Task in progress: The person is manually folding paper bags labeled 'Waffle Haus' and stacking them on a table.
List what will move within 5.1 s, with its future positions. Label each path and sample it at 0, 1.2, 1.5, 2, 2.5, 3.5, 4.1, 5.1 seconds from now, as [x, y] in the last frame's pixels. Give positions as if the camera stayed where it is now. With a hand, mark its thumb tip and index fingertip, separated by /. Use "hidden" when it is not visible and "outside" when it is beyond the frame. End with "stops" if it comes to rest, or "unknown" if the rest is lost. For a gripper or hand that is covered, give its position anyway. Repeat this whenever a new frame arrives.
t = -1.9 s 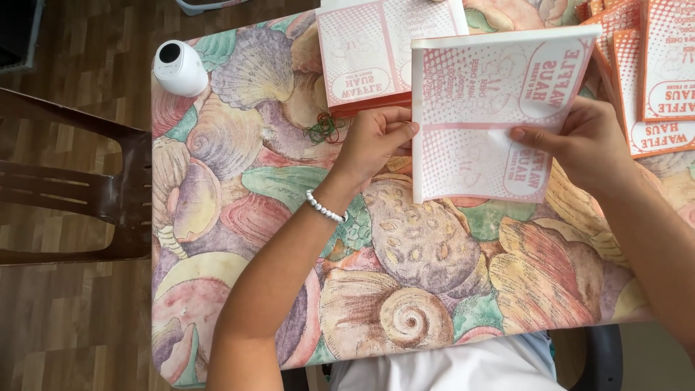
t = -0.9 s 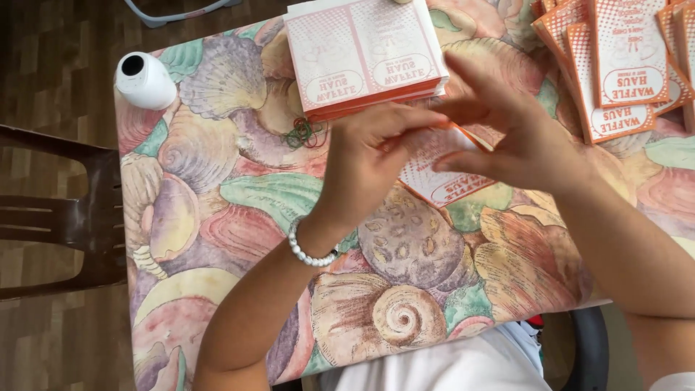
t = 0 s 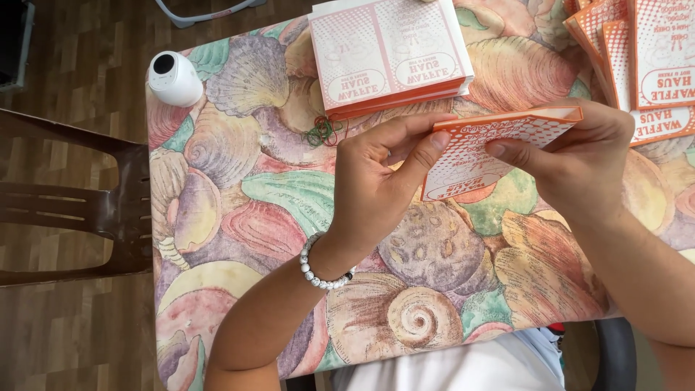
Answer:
orange and white Waffle Haus paper bag: [489, 150] [455, 181] [458, 157] [466, 166] [472, 183] [431, 153] [449, 165] [448, 167]
left hand: [445, 138]/[452, 118] [429, 131]/[434, 124] [423, 128]/[426, 116] [429, 126]/[432, 114] [428, 129]/[433, 116] [375, 166]/[373, 158] [404, 192]/[406, 166] [414, 204]/[408, 158]
right hand: [491, 146]/[514, 129] [510, 177]/[518, 150] [520, 130]/[530, 113] [528, 131]/[544, 116] [528, 125]/[544, 111] [388, 180]/[399, 180] [419, 212]/[419, 209] [476, 204]/[461, 199]

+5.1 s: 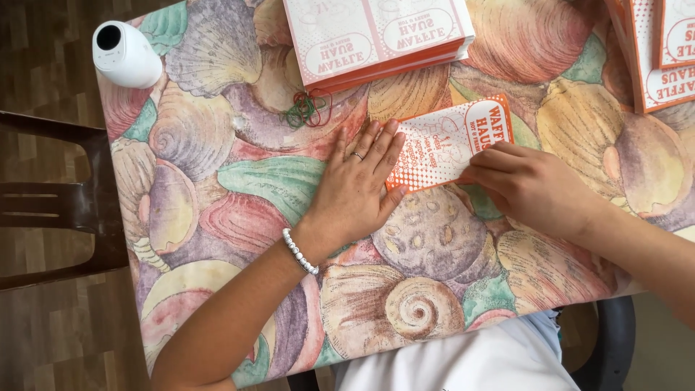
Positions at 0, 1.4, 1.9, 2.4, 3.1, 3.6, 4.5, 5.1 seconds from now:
orange and white Waffle Haus paper bag: [447, 143] [445, 141] [443, 142] [445, 147] [450, 139] [508, 102] [668, 37] [668, 37]
orange and white Waffle Haus paper bag: [377, 27] [377, 27] [377, 27] [377, 27] [377, 27] [377, 27] outside outside
left hand: [410, 187]/[402, 134] [409, 191]/[404, 137] [397, 197]/[398, 137] [405, 160]/[395, 134] [425, 107]/[422, 103] [428, 75]/[426, 88] [340, 42]/[337, 42] [333, 43]/[291, 11]
right hand: [478, 183]/[462, 178] [482, 196]/[469, 185] [479, 151]/[458, 132] [505, 111]/[488, 104] [460, 105]/[459, 92] [597, 63]/[609, 79] [370, 47]/[359, 24] [366, 29]/[370, 30]

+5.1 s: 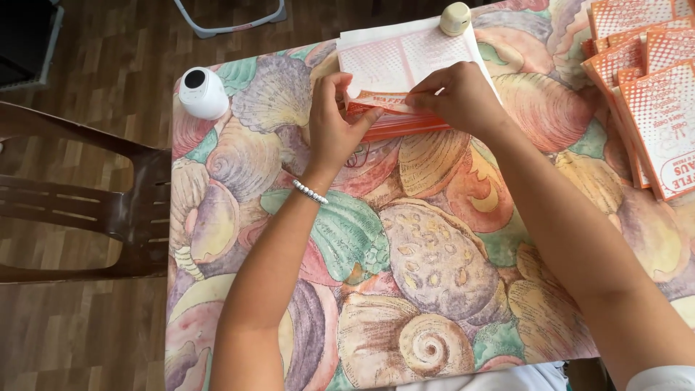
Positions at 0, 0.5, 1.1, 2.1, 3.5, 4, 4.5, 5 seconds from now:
orange and white Waffle Haus paper bag: [407, 67] [406, 73] [400, 75] [402, 69] [399, 101] [413, 115] [472, 124] [485, 133]
left hand: [380, 107]/[351, 81] [375, 104]/[373, 102] [374, 110]/[366, 108] [369, 109]/[361, 103] [337, 80]/[337, 86] [356, 95]/[360, 93] [413, 111]/[414, 120] [420, 122]/[428, 119]
right hand: [407, 99]/[410, 100] [405, 106]/[396, 100] [401, 89]/[408, 97] [406, 87]/[402, 49] outside unknown

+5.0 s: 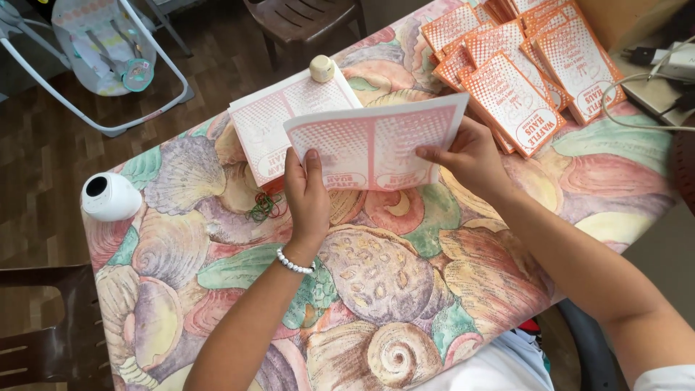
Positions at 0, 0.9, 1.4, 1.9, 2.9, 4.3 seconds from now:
orange and white Waffle Haus paper bag: [374, 147] [377, 153] [380, 152] [382, 151] [391, 149] [382, 146]
left hand: [309, 156]/[316, 151] [311, 163]/[320, 163] [313, 166]/[323, 166] [318, 167]/[329, 161] [325, 170]/[335, 169] [316, 164]/[327, 175]
right hand: [412, 154]/[422, 129] [421, 155]/[431, 122] [427, 153]/[435, 134] [432, 152]/[438, 135] [430, 149]/[433, 134] [433, 160]/[421, 117]

